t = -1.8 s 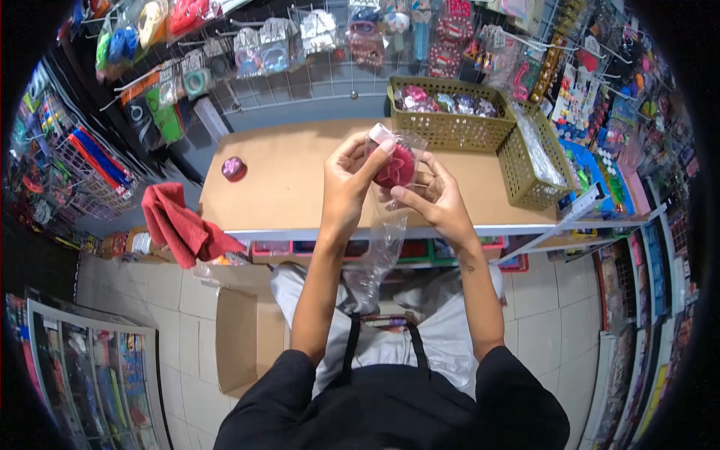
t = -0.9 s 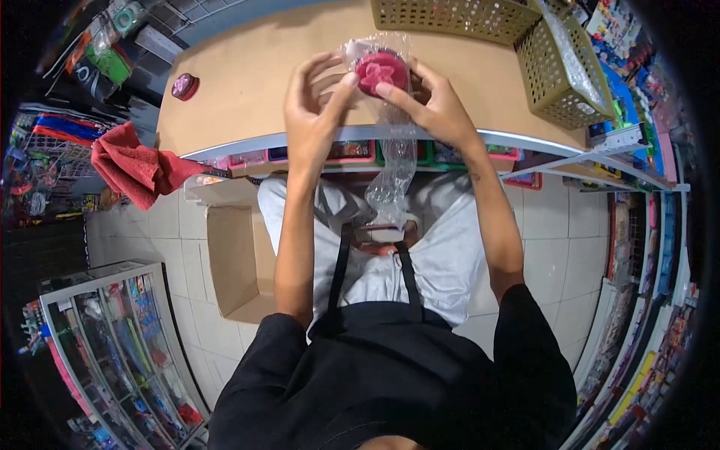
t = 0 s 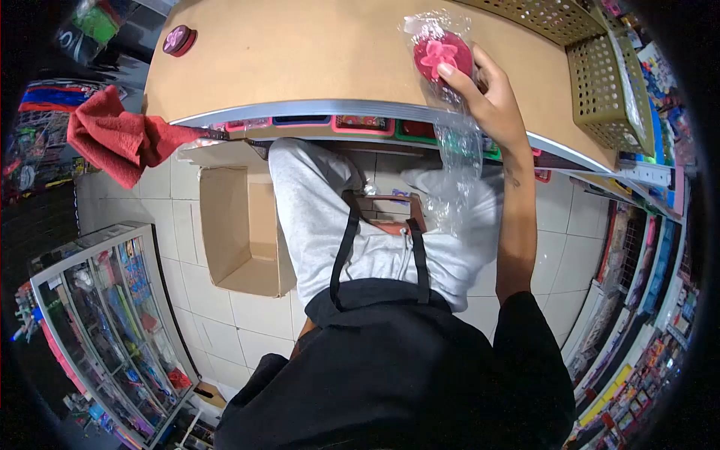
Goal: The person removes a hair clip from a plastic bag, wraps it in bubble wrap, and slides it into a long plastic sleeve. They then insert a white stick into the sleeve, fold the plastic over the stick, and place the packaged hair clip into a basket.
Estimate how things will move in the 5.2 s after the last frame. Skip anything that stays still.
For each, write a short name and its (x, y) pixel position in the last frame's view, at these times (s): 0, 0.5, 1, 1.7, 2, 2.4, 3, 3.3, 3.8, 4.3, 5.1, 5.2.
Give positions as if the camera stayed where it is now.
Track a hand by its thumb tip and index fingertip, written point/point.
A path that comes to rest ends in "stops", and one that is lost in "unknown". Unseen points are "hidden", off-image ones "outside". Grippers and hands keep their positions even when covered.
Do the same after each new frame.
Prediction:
round red hair accessory with pink flower: (442, 57) (438, 57) (447, 57) (452, 48) (451, 43) (449, 43) hidden hidden hidden hidden hidden hidden
long clear plastic sleeve: (457, 129) (447, 113) (457, 128) (451, 128) (450, 124) (449, 124) (489, 0) hidden hidden hidden hidden hidden
left hand: (326, 294)/(325, 296) (324, 304)/(323, 306) (310, 279)/(309, 279) (269, 169)/(264, 166) (276, 98)/(264, 89) (302, 71)/(285, 46) unknown
right hand: (441, 67)/(436, 51) (433, 68)/(435, 55) (448, 68)/(441, 50) (451, 64)/(447, 43) (451, 56)/(450, 37) (449, 56)/(447, 33) unknown

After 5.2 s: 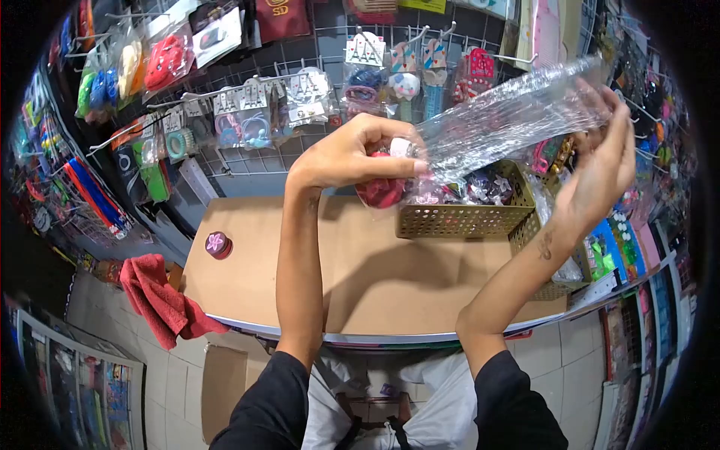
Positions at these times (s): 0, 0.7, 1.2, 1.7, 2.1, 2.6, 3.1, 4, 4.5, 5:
round red hair accessory with pink flower: (380, 182) (322, 359) (355, 376) (345, 395) (345, 395) hidden hidden hidden (319, 416) (323, 407)
long clear plastic sleeve: (489, 126) (385, 357) (394, 387) (379, 404) (414, 405) (422, 422) (425, 401) (415, 385) (383, 416) (391, 390)
left hand: (419, 172)/(415, 167) (359, 378)/(374, 338) (362, 396)/(371, 361) (352, 414)/(352, 381) (368, 405)/(357, 380) (364, 396)/(367, 386) (370, 380)/(370, 378) (354, 404)/(352, 396) (349, 411)/(338, 411) (340, 402)/(342, 390)
right hand: (624, 107)/(603, 91) (403, 348)/(376, 328) (402, 405)/(410, 385) (386, 418)/(396, 410) (366, 397)/(385, 401) (386, 390)/(377, 408) (397, 375)/(380, 378) (454, 367)/(449, 374) (412, 448)/(404, 424) (445, 388)/(422, 393)

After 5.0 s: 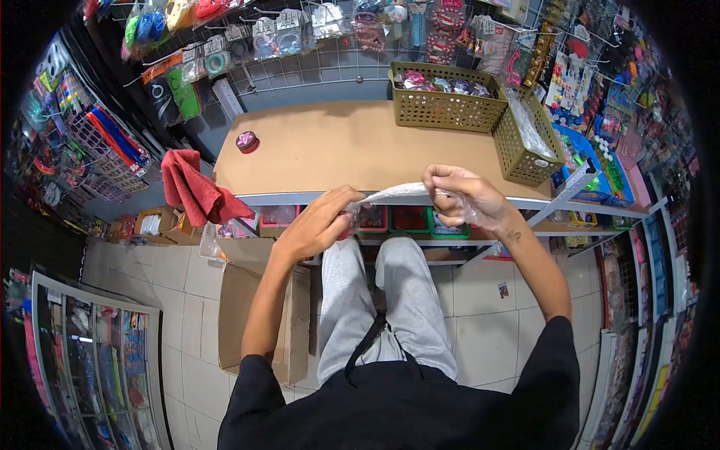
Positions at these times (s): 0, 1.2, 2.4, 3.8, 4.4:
round red hair accessory with pink flower: (343, 226) (354, 219) (370, 245) (365, 230) (364, 238)
long clear plastic sleeve: (399, 191) (411, 190) (418, 204) stops
left hand: (358, 216)/(359, 209) (366, 229)/(369, 208) (383, 249)/(377, 235) (380, 239)/(373, 221) (376, 223)/(382, 224)
right hand: (440, 177)/(423, 184) (460, 165)/(446, 166) (455, 179)/(455, 172) (461, 183)/(453, 181) (454, 202)/(451, 196)

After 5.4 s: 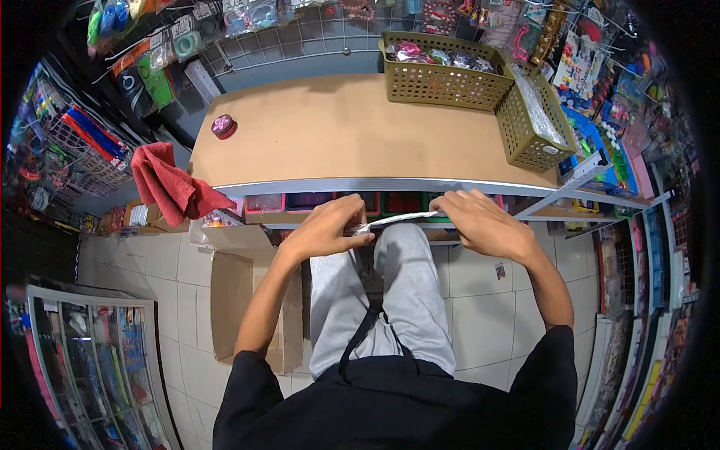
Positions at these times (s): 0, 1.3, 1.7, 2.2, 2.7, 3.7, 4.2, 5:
left hand: (367, 237)/(357, 218) (375, 225)/(380, 221) (370, 250)/(364, 225) (376, 241)/(379, 222) (377, 251)/(372, 224) (375, 256)/(373, 243) (378, 245)/(374, 224) (371, 227)/(377, 221)
right hand: (451, 225)/(442, 210) (429, 216)/(432, 207) (427, 225)/(430, 217) (427, 216)/(427, 209) (424, 217)/(425, 209) (419, 219)/(421, 211) (427, 214)/(429, 205) (424, 212)/(426, 202)

